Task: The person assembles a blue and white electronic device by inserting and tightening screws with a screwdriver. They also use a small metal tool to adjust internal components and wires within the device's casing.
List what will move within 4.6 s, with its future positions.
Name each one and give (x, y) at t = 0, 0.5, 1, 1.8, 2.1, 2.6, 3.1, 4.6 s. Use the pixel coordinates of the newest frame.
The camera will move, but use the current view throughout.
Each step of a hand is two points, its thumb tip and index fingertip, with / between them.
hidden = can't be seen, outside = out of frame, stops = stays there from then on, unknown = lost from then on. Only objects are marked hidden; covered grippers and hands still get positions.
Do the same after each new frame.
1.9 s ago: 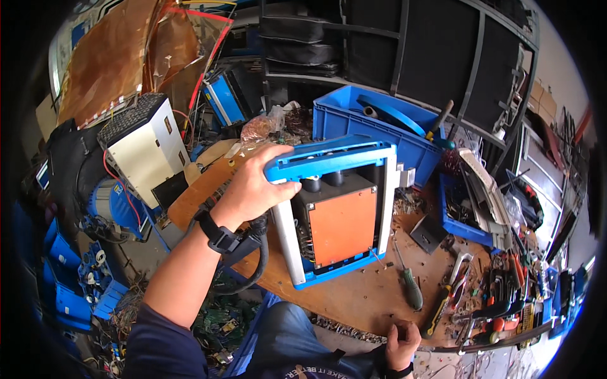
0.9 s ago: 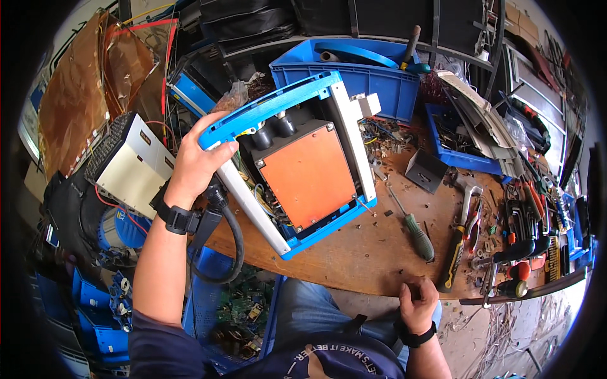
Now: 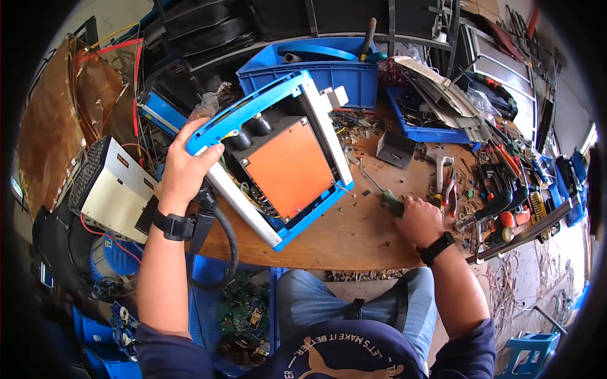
blue and white electronic device with orange panel: (273, 159) (276, 159) (289, 164) (285, 166) (284, 166) (285, 165) (282, 165) (268, 174)
green-handled screwdriver: (390, 200) (424, 190) (392, 238) (355, 248) (353, 243) (339, 243) (337, 243) (330, 255)
left hand: (220, 146)/(211, 122) (223, 157)/(210, 127) (229, 186)/(210, 141) (239, 186)/(217, 143) (247, 186)/(223, 145) (248, 186)/(223, 144) (249, 187)/(223, 145) (258, 181)/(229, 144)
right hand: (399, 218)/(409, 209) (438, 212)/(451, 198) (406, 266)/(415, 247) (374, 272)/(382, 255) (371, 269)/(379, 252) (357, 272)/(367, 253) (354, 272)/(364, 255) (377, 258)/(347, 275)

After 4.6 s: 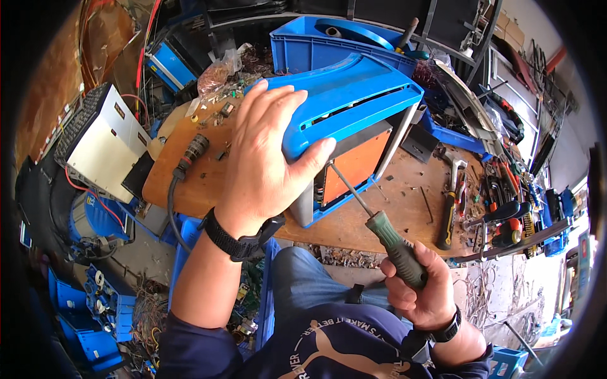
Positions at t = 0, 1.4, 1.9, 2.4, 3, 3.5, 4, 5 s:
green-handled screwdriver: (384, 232) (385, 228) (388, 222) (380, 224) (383, 229) (393, 217) (389, 220) (432, 182)
left hand: (327, 143)/(301, 95) (302, 143)/(296, 92) (297, 143)/(293, 93) (293, 142)/(286, 91) unknown
right hand: (420, 240)/(390, 255) (389, 266)/(421, 222) (388, 272)/(430, 223) (382, 278)/(407, 238) (381, 276)/(406, 259) (395, 265)/(432, 215) (395, 264)/(422, 230) (442, 210)/(457, 193)

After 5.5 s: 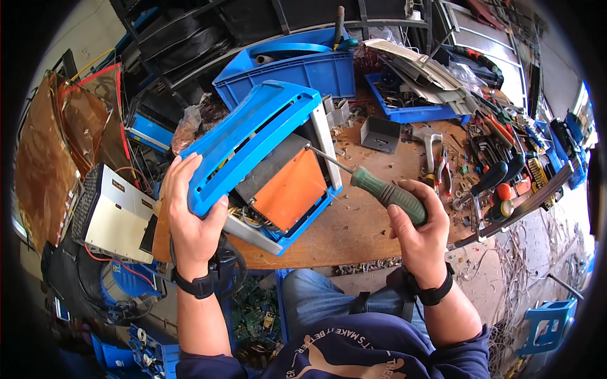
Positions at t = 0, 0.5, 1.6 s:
right hand: (392, 207)/(401, 186) (400, 193)/(389, 194) (388, 218)/(407, 176)

